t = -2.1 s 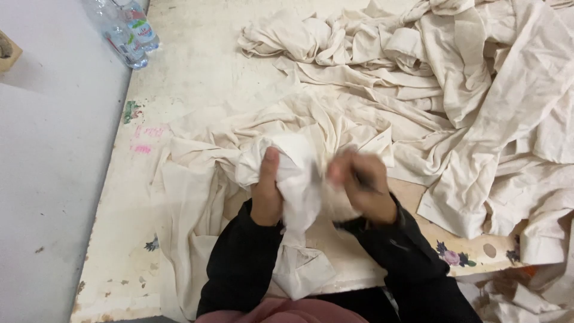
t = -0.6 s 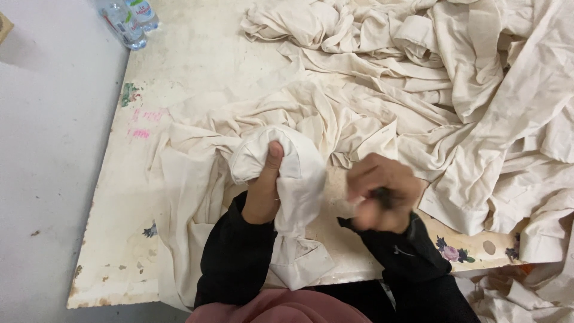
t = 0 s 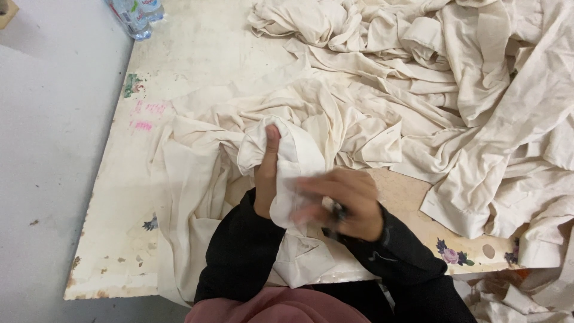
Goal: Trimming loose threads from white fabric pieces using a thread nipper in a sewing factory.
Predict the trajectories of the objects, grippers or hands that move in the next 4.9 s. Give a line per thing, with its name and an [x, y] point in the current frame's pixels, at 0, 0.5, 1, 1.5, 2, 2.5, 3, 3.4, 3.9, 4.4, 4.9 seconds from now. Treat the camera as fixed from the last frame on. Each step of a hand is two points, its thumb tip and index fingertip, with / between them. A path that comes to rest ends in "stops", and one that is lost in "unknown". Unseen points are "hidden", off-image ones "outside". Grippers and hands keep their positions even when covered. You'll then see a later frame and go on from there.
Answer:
black and teal thread nipper: [338, 214] [339, 159] [406, 133] [382, 144] [395, 159] [439, 198] [373, 168] [358, 175] [372, 177] [344, 154] [328, 161]
cream long-sleeved shirt: [257, 139] [249, 137] [267, 133] [269, 132] [272, 131] [266, 128] [268, 126] stops
left hand: [279, 137]/[303, 129] [274, 126]/[294, 115] [324, 174]/[337, 192] [318, 146]/[323, 136] [331, 159]/[325, 125] [318, 155]/[310, 113] [288, 130]/[316, 121] [302, 150]/[326, 136] [283, 139]/[315, 113] [292, 152]/[327, 128] [288, 150]/[330, 124]
right hand: [298, 215]/[296, 195] [308, 151]/[307, 152] [392, 111]/[378, 113] [349, 118]/[361, 114] [358, 153]/[362, 162] [404, 229]/[387, 222] [337, 160]/[340, 174] [320, 152]/[320, 143] [348, 205]/[346, 176] [332, 156]/[341, 140] [316, 168]/[326, 148]

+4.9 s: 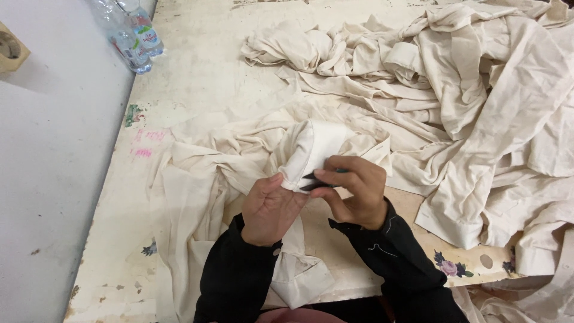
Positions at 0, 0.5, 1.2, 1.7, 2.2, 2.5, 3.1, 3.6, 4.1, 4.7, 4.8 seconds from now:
black and teal thread nipper: [317, 181] [324, 186] [380, 169] [394, 161] [389, 144] [338, 150] [341, 204] [354, 199] [383, 182] [334, 171] [338, 170]
left hand: [280, 173]/[318, 147] [289, 175]/[326, 152] [285, 173]/[302, 136] [247, 147]/[260, 131] [264, 149]/[269, 133] [287, 163]/[310, 155] [308, 180]/[325, 154] [316, 173]/[320, 162] [316, 172]/[315, 151] [311, 172]/[307, 147] [310, 171]/[306, 146]
right hand: [308, 188]/[315, 169] [314, 190]/[315, 184] [363, 150]/[362, 139] [360, 172]/[370, 165] [361, 135]/[358, 129] [318, 148]/[308, 134] [316, 184]/[316, 170] [323, 171]/[323, 170] [383, 201]/[364, 183] [330, 174]/[330, 164] [332, 173]/[334, 163]

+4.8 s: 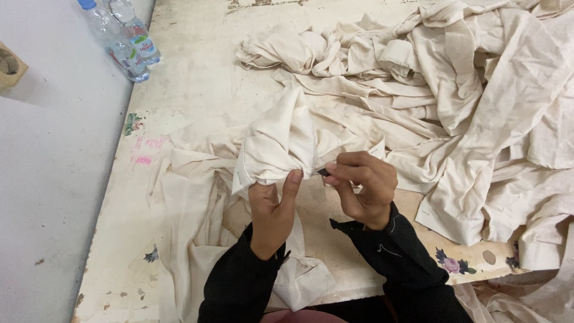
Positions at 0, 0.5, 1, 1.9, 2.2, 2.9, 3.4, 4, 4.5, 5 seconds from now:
black and teal thread nipper: [326, 171] [321, 177] [318, 178] [356, 154] [365, 152] [383, 129] [339, 180] [347, 169] [348, 165] [343, 163]
cream long-sleeved shirt: [265, 157] [260, 156] [261, 157] [261, 142] [263, 152] [284, 152] [267, 141] [263, 142] [262, 143] [258, 150]
left hand: [300, 173]/[295, 148] [296, 168]/[301, 144] [296, 166]/[307, 153] [284, 182]/[288, 162] [240, 151]/[239, 149] [274, 146]/[266, 141] [291, 164]/[299, 173] [304, 164]/[295, 177] [312, 168]/[303, 163] [317, 172]/[317, 159]
right hand: [321, 174]/[322, 164] [314, 180]/[313, 168] [315, 183]/[316, 174] [327, 174]/[323, 153] [335, 155]/[346, 157] [348, 126]/[365, 129] [305, 166]/[308, 164] [310, 168]/[314, 165] [311, 168]/[313, 163] [312, 172]/[310, 166]

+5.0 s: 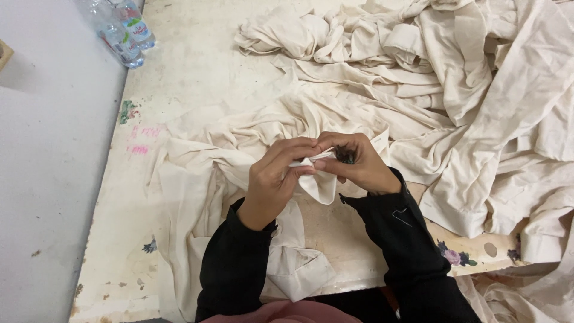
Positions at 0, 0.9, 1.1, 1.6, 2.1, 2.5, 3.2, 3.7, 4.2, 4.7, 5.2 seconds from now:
black and teal thread nipper: [345, 155] [339, 168] [347, 163] [372, 154] [377, 154] [399, 176] [467, 117] [369, 145] [324, 200] [347, 176] [327, 230]
cream long-sleeved shirt: [256, 142] [254, 144] [257, 147] [289, 149] [255, 139] [261, 152] [271, 159] [245, 171] [241, 174] [249, 153] [249, 162]
left hand: [318, 165]/[318, 152] [313, 156]/[305, 158] [324, 159]/[320, 158] [279, 147]/[268, 126] [309, 166]/[290, 151] [301, 182]/[305, 202] [220, 205]/[210, 207] [259, 262]/[236, 243] [278, 216]/[274, 206] [291, 181]/[288, 176] [302, 209]/[299, 173]
right hand: [313, 165]/[311, 159] [310, 169]/[318, 161] [317, 156]/[325, 149] [338, 152]/[337, 115] [337, 157]/[341, 152] [366, 163]/[360, 185] [444, 97]/[449, 98] [344, 136]/[343, 130] [310, 203]/[302, 191] [324, 177]/[330, 162] [314, 212]/[307, 209]

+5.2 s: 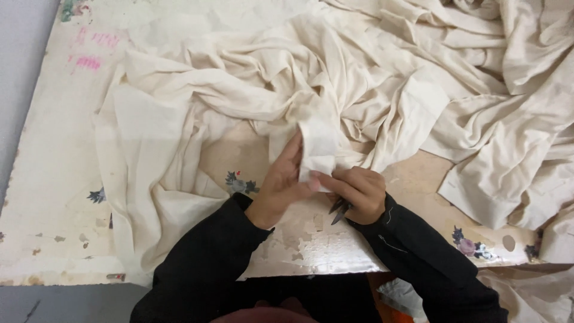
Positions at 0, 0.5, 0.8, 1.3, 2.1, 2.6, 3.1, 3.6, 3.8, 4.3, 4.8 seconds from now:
black and teal thread nipper: [340, 207] [352, 173] [339, 170] [340, 188] [369, 174] [343, 175] [345, 175] [361, 173] [364, 170] [348, 167] [368, 163]
cream long-sleeved shirt: [242, 97] [250, 91] [252, 89] [253, 89] [260, 90] [261, 91] [260, 92] [264, 94] stops
left hand: [314, 176]/[312, 124] [322, 187]/[319, 133] [324, 185]/[319, 132] [317, 189]/[325, 141] [311, 181]/[328, 187] [313, 182]/[312, 194] [314, 184]/[314, 194] [307, 152]/[327, 164] [325, 162]/[333, 159] [322, 167]/[324, 178] [324, 172]/[327, 181]
right hand: [326, 182]/[316, 175] [334, 194]/[351, 149] [330, 175]/[335, 159] [324, 181]/[326, 166] [341, 174]/[352, 153] [337, 180]/[338, 166] [342, 177]/[343, 167] [334, 168]/[338, 173] [337, 162]/[340, 161] [335, 171]/[340, 157] [345, 170]/[355, 152]

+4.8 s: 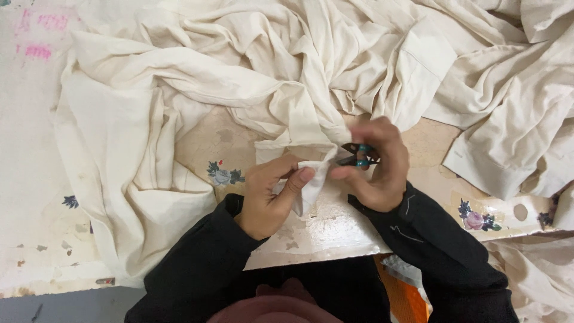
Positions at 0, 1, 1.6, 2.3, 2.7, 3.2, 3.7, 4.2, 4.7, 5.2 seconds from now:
black and teal thread nipper: [357, 155] [359, 170] [395, 155] [386, 138] [372, 151] [352, 188] [382, 173] [339, 175] [329, 178] [354, 164]
cream long-sleeved shirt: [231, 83] [196, 102] [196, 105] [195, 106] [196, 105] [203, 103] [212, 101] [208, 101] [210, 100] [206, 104]
left hand: [307, 170]/[312, 179] [291, 157]/[288, 188] [304, 171]/[299, 193] [281, 147]/[285, 163] [320, 179]/[312, 174] [317, 178]/[320, 176] [312, 175]/[324, 183] [297, 171]/[319, 181] [300, 168]/[320, 180] [308, 174]/[308, 169]
right hand: [331, 166]/[342, 143] [320, 166]/[321, 158] [357, 153]/[347, 155] [347, 124]/[343, 103] [337, 133]/[346, 126] [314, 170]/[316, 162] [348, 178]/[340, 179] [327, 185]/[324, 162] [326, 178]/[326, 168] [326, 184]/[324, 168]

